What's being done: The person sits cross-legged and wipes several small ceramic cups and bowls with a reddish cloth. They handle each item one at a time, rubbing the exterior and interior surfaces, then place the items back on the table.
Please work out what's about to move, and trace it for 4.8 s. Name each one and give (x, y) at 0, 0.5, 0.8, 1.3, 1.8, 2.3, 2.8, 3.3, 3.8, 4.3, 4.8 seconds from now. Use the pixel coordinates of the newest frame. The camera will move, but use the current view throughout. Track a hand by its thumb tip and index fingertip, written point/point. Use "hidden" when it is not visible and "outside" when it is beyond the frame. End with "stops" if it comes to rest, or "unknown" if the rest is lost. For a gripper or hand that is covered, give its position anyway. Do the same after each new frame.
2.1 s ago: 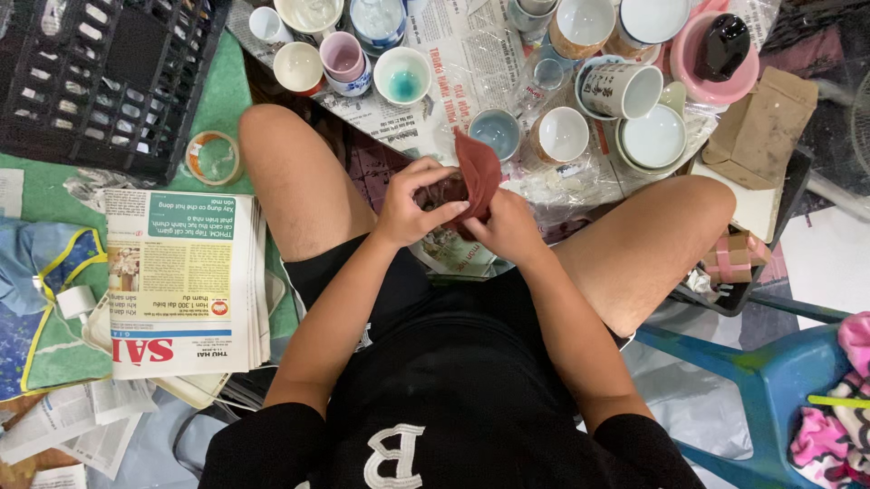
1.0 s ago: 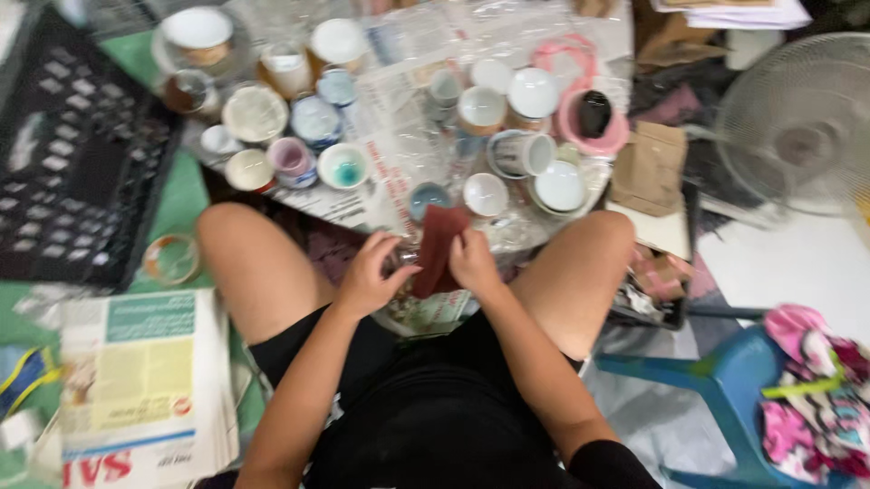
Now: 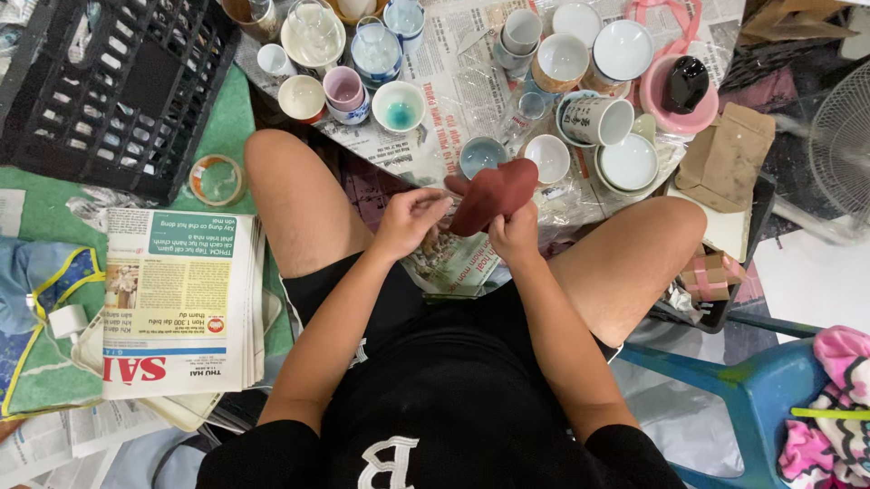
reddish-brown cloth: (492, 194) (492, 207) (474, 248) (480, 208) (483, 204) (502, 196) (497, 215) (498, 215) (487, 220) (515, 214) (518, 216)
small clear shot glass: (443, 208) (453, 216) (444, 215) (446, 210) (441, 207) (462, 215) (454, 217) (399, 94) (410, 104) (417, 97) (412, 106)
left hand: (446, 204)/(449, 198) (463, 229)/(463, 192) (450, 228)/(466, 192) (454, 222)/(466, 186) (458, 214)/(459, 202) (471, 223)/(468, 208) (469, 227)/(469, 193) (410, 109)/(413, 70) (412, 118)/(416, 84) (426, 114)/(421, 64) (493, 187)/(492, 123)
right hand: (500, 211)/(489, 195) (510, 188)/(499, 184) (481, 229)/(467, 221) (473, 236)/(482, 219) (478, 228)/(489, 212) (517, 201)/(499, 191) (511, 190)/(496, 194) (511, 210)/(501, 195) (504, 232)/(483, 190) (539, 230)/(504, 178) (520, 217)/(510, 175)

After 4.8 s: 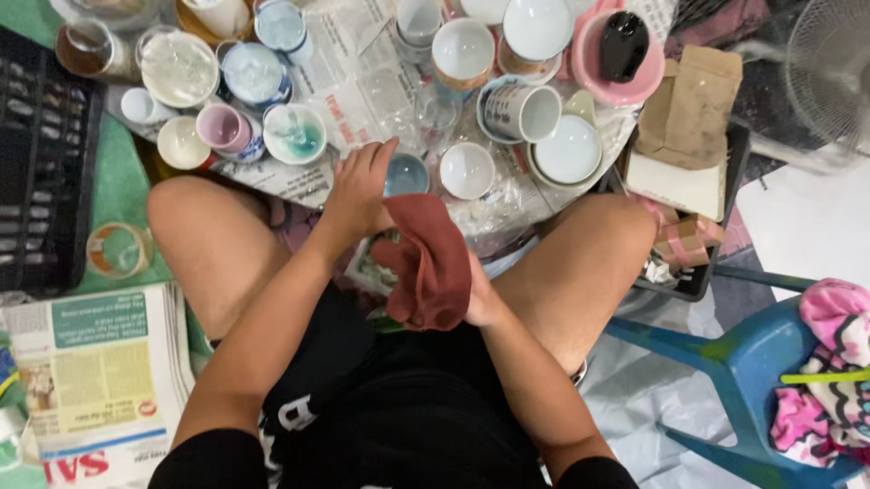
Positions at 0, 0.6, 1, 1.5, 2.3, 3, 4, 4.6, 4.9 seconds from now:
reddish-brown cloth: (427, 261) (464, 264) (390, 237) (439, 218) (460, 201) (417, 190) (415, 186) (313, 258) (330, 268)
blue ceramic cup: (405, 177) (346, 202) (346, 242) (399, 234) (383, 179) (364, 208) (373, 208) hidden hidden
left hand: (413, 208)/(393, 137) (358, 243)/(313, 167) (348, 270)/(364, 214) (400, 230)/(401, 204) (358, 168)/(392, 144) (334, 201)/(370, 167) (360, 201)/(378, 169) (361, 244)/(378, 187) (377, 257)/(389, 219)
right hand: (426, 265)/(413, 210) (421, 262)/(425, 213) (408, 284)/(388, 253) (397, 268)/(382, 250) (425, 216)/(418, 186) (411, 199)/(410, 186) (410, 282)/(395, 208) (367, 271)/(329, 238) (381, 269)/(359, 245)

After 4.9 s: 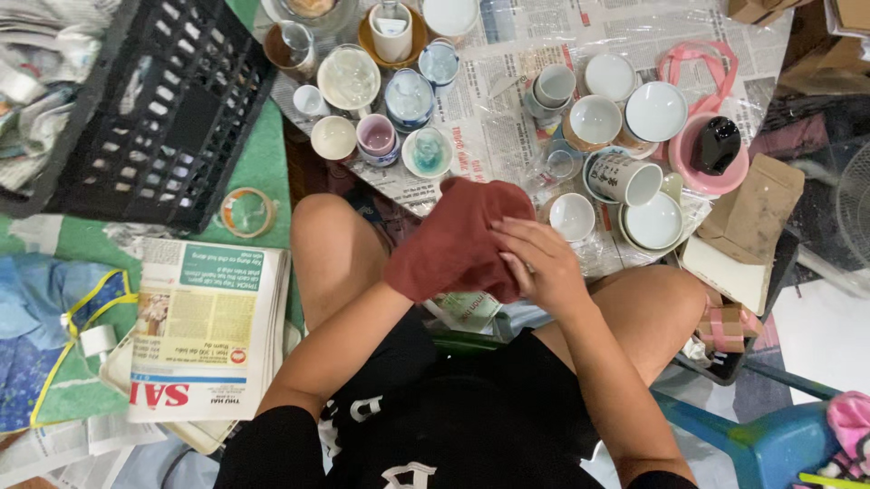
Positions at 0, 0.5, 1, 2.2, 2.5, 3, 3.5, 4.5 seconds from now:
reddish-brown cloth: (459, 242) (436, 260) (513, 325) (491, 242) (474, 232) (479, 241) (482, 222) (520, 284)
blue ceramic cup: hidden hidden (476, 300) (472, 198) hidden hidden hidden (494, 257)
left hand: (495, 243)/(508, 215) (470, 265)/(476, 222) (497, 319)/(506, 265) (450, 191)/(488, 195) (459, 197)/(506, 189) (463, 228)/(492, 215) (492, 263)/(481, 199) (480, 293)/(496, 225)
right hand: (499, 253)/(494, 228) (488, 286)/(482, 270) (467, 292)/(488, 262) (523, 267)/(519, 244) (501, 245)/(494, 190) (493, 248)/(486, 179) (490, 264)/(518, 183) (492, 288)/(480, 244)

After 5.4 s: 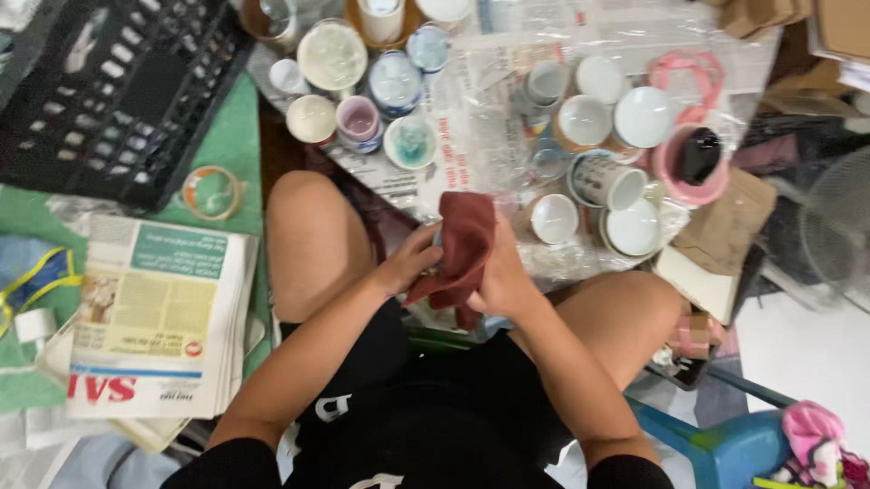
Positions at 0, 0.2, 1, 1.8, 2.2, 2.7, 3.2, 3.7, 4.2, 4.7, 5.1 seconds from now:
reddish-brown cloth: (464, 251) (474, 239) (482, 241) (470, 252) (491, 238) (494, 241) (449, 224) (475, 242) (489, 279) (482, 243) (483, 255)
blue ceramic cup: (438, 240) (452, 237) (454, 220) (455, 228) (455, 212) (462, 224) (459, 237) (455, 250) (476, 258) (444, 258) (463, 251)
left hand: (438, 253)/(462, 230) (456, 268)/(456, 210) (457, 216)/(469, 204) (459, 252)/(453, 197) (455, 242)/(445, 182) (457, 235)/(467, 212) (431, 214)/(448, 203) (458, 263)/(462, 215) (457, 284)/(473, 213) (452, 230)/(459, 218) (445, 253)/(463, 207)
right hand: (452, 282)/(457, 220) (462, 270)/(472, 213) (467, 259)/(485, 212) (463, 247)/(493, 196) (503, 222)/(517, 198) (518, 220)/(530, 213) (479, 243)/(482, 233) (476, 273)/(457, 227) (465, 258)/(471, 213) (455, 290)/(452, 253) (464, 277)/(453, 230)

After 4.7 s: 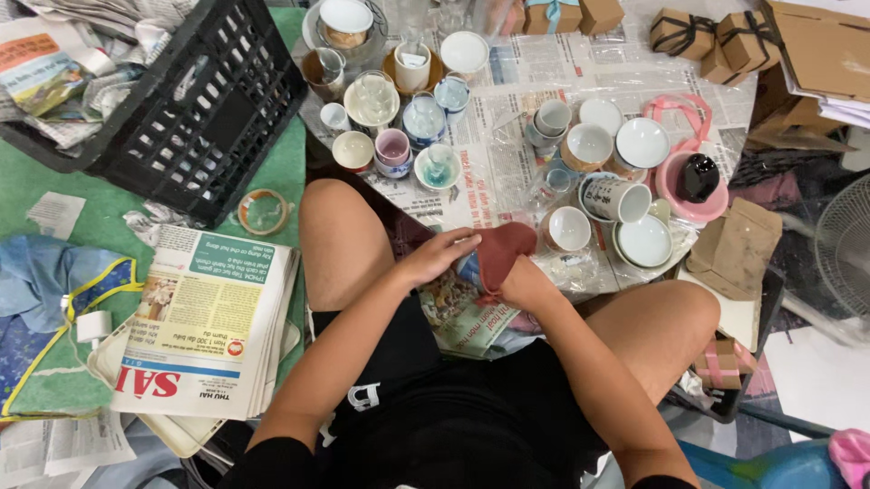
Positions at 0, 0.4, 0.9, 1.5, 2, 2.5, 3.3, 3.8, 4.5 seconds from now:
reddish-brown cloth: (503, 254) (504, 261) (509, 290) (521, 227) (492, 273) (460, 246) (524, 249) (544, 297) (530, 288)
blue ceramic cup: (469, 268) (486, 256) (492, 256) (478, 245) hidden hidden (502, 242) (522, 274) (511, 273)
left hand: (476, 238)/(481, 234) (471, 255)/(485, 219) (480, 288)/(498, 227) (487, 269)/(493, 211) (482, 275)/(509, 232) (485, 250)/(498, 204) (485, 267)/(501, 224) (501, 306)/(530, 247) (505, 282)/(507, 257)
right hand: (480, 299)/(476, 264) (488, 283)/(477, 239) (493, 252)/(493, 226) (528, 272)/(503, 246) (486, 248)/(484, 236) (482, 266)/(489, 239) (491, 279)/(480, 253) (516, 292)/(509, 251) (488, 313)/(493, 277)

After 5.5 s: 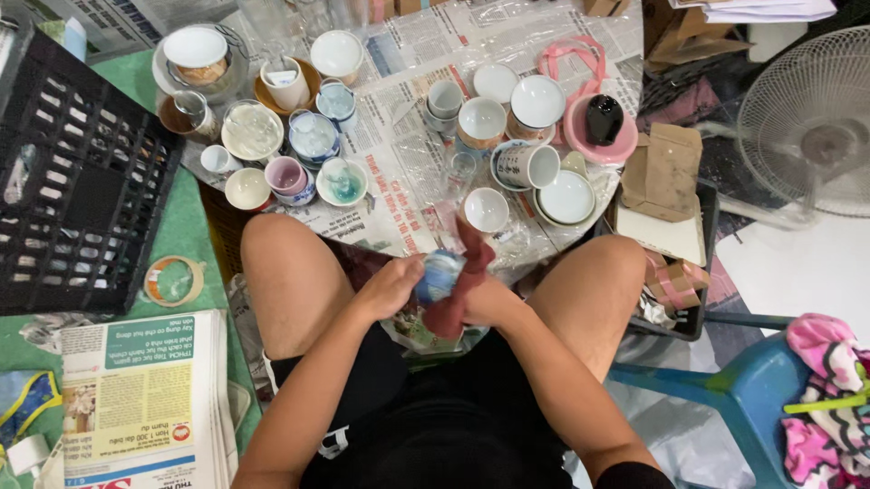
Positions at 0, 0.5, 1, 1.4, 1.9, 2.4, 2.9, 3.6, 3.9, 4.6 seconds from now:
reddish-brown cloth: (464, 278) (475, 278) (468, 278) (450, 288) (463, 285) (477, 261) (375, 289) (408, 245) (425, 243) (468, 289)
blue ceramic cup: (438, 277) (450, 276) (445, 269) (426, 284) (440, 278) (418, 263) (406, 259) (388, 253) (381, 251) (440, 238)
left hand: (423, 262)/(435, 258) (439, 307)/(449, 243) (412, 258)/(439, 239) (418, 269)/(423, 283) (433, 313)/(444, 251) (410, 288)/(414, 233) (414, 293)/(419, 254) (427, 271)/(406, 241) (412, 269)/(376, 217) (443, 280)/(441, 201)
right hand: (443, 309)/(430, 282) (437, 301)/(423, 268) (441, 292)/(437, 254) (424, 314)/(427, 250) (438, 304)/(426, 270) (432, 293)/(444, 253) (395, 294)/(378, 250) (436, 257)/(436, 217) (465, 267)/(457, 250) (478, 256)/(467, 231)

